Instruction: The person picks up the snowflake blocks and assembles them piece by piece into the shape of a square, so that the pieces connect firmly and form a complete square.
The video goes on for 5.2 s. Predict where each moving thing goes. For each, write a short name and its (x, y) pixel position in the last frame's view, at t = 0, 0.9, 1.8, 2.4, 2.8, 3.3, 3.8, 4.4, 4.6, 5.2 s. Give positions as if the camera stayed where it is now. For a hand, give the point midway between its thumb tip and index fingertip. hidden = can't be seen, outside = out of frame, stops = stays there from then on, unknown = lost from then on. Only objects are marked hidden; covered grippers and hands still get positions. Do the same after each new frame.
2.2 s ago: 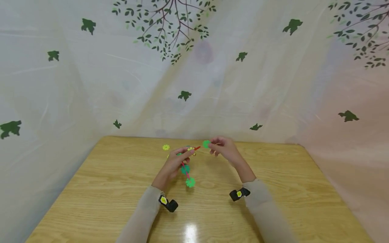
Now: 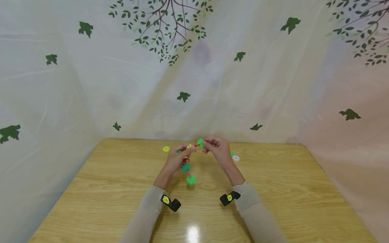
multicolored snowflake block assembly: (185, 162) (195, 171) (194, 171) (192, 171) (192, 171) (192, 172) (193, 171) (193, 172) (198, 173) (198, 173)
light green snowflake block: (201, 143) (202, 152) (200, 153) (194, 152) (195, 152) stops
white snowflake block: (236, 158) hidden (236, 158) (206, 153) (202, 153) stops
left hand: (196, 148) (200, 153) (199, 154) (194, 154) (195, 154) (195, 154) (195, 154) (196, 155) (200, 156) (201, 157)
right hand: (203, 142) (208, 147) (236, 158) (209, 154) (204, 154) (203, 156) (203, 156) (202, 156) (203, 156) (214, 146)

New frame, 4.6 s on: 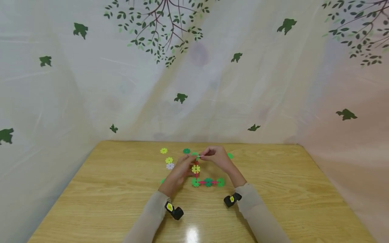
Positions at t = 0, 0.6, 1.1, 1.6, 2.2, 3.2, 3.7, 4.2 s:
light green snowflake block: (230, 156) (229, 156) (229, 156) (227, 157) (207, 155) (204, 155) stops
right hand: (201, 157) (212, 147) (228, 152) (226, 157) (208, 152) (205, 152) stops

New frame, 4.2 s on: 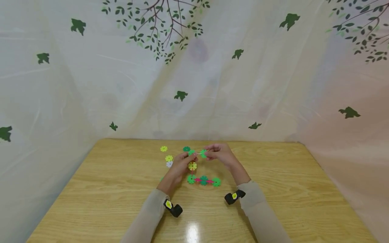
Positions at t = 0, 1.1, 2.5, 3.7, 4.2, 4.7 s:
multicolored snowflake block assembly: (193, 171) (178, 170) (181, 172) (182, 173) (183, 174) (184, 171)
light green snowflake block: (191, 153) (175, 153) (179, 155) (180, 157) (180, 157) (182, 154)
white snowflake block: (198, 153) (182, 152) (186, 156) (187, 157) (188, 159) (188, 155)
light green snowflake block: (204, 154) (188, 153) (192, 156) stops
dark green snowflake block: (187, 149) (187, 149) (201, 154) (199, 156) (199, 157) (199, 153)
left hand: (198, 156) (186, 156) (191, 156) (191, 157) (192, 158) (189, 155)
right hand: (205, 151) (199, 148) (202, 154) (200, 157) (200, 158) (201, 154)

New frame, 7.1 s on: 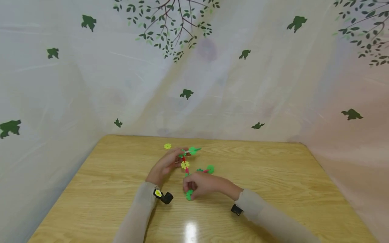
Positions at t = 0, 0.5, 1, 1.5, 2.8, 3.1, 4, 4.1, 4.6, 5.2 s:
multicolored snowflake block assembly: (185, 165) (183, 168) (184, 171) (184, 171) (184, 171) (185, 171) (184, 176) (181, 177) (171, 184) (169, 188)
light green snowflake block: (193, 151) (188, 150) (192, 152) (192, 153) (192, 152) (193, 153) (191, 159) (191, 161) (183, 171) (182, 175)
dark green snowflake block: (198, 149) (193, 149) (198, 152) (198, 153) (198, 152) (198, 152) (197, 159) (195, 160) (188, 169) (187, 172)
light green snowflake block: (190, 194) (202, 159) (205, 150) (203, 150) (202, 150) (202, 151) (202, 157) (201, 158) (195, 169) (193, 171)
left hand: (187, 151) (191, 153) (195, 156) (195, 156) (196, 154) (196, 154) (195, 158) (193, 159) (185, 168) (184, 171)
right hand: (189, 196) (202, 157) (207, 148) (206, 148) (205, 149) (205, 149) (205, 154) (203, 155) (194, 158) (177, 155)

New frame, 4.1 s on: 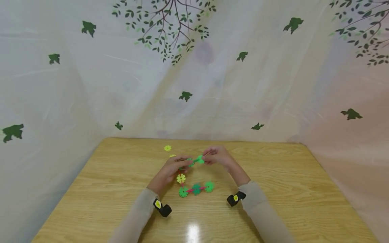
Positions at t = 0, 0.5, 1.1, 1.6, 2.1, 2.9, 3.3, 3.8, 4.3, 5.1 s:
multicolored snowflake block assembly: (181, 179) (171, 186) (169, 190) (169, 191) (175, 188) (199, 186) (199, 188) (205, 192) (208, 195) (209, 198)
light green snowflake block: hidden hidden hidden hidden hidden (189, 182) (187, 182) (193, 190) (194, 195) (196, 200)
white snowflake block: hidden hidden hidden hidden hidden (191, 176) (190, 177) (194, 183) (195, 187) (195, 193)
light green snowflake block: (190, 162) (183, 173) (182, 176) (181, 177) (182, 172) (193, 170) (193, 170) (195, 176) (195, 180) (193, 185)
dark green snowflake block: (195, 161) (188, 171) (187, 174) (186, 175) (186, 168) (194, 165) (194, 165) (196, 170) (196, 174) (193, 179)
light green snowflake block: (201, 159) (194, 170) (193, 173) (192, 174) (190, 166) (196, 159) (196, 159) (196, 164) (196, 167) (192, 172)
yellow snowflake block: (173, 157) (173, 157) (173, 157) (177, 160) (195, 159) (204, 159) (202, 160) (202, 163) (202, 166) (198, 171)
left hand: (192, 160) (185, 170) (183, 172) (184, 173) (184, 167) (193, 162) (194, 163) (196, 165) (196, 168) (193, 174)
right hand: (203, 157) (194, 160) (177, 156) (178, 162) (197, 158) (206, 160) (205, 162) (205, 166) (205, 169) (200, 170)

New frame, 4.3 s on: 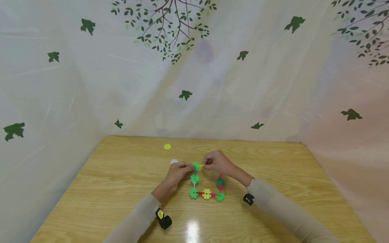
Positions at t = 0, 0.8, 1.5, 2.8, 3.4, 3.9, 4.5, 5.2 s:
multicolored snowflake block assembly: (207, 194) (208, 196) (204, 197) (204, 196) (204, 194) (204, 186) stops
light green snowflake block: (194, 179) (193, 184) (189, 185) (190, 184) (191, 180) (191, 174) stops
dark green snowflake block: (196, 172) (193, 178) (188, 178) (190, 178) (191, 174) (191, 167) (190, 167) (188, 170)
light green snowflake block: (196, 166) (192, 171) (188, 172) (190, 172) (191, 168) (190, 161) (188, 161) (186, 163)
yellow snowflake block: (201, 165) (198, 169) (194, 171) (196, 170) (198, 167) (197, 161) (195, 161) (193, 163)
white snowflake block: (174, 162) (174, 162) (173, 163) (187, 157) (205, 156) (205, 160) (201, 159) (199, 161)
left hand: (195, 167) (192, 173) (188, 174) (189, 172) (194, 167) (193, 162) stops
right hand: (204, 168) (200, 169) (176, 161) (190, 157) (205, 155) (207, 159) (204, 158) (201, 160)

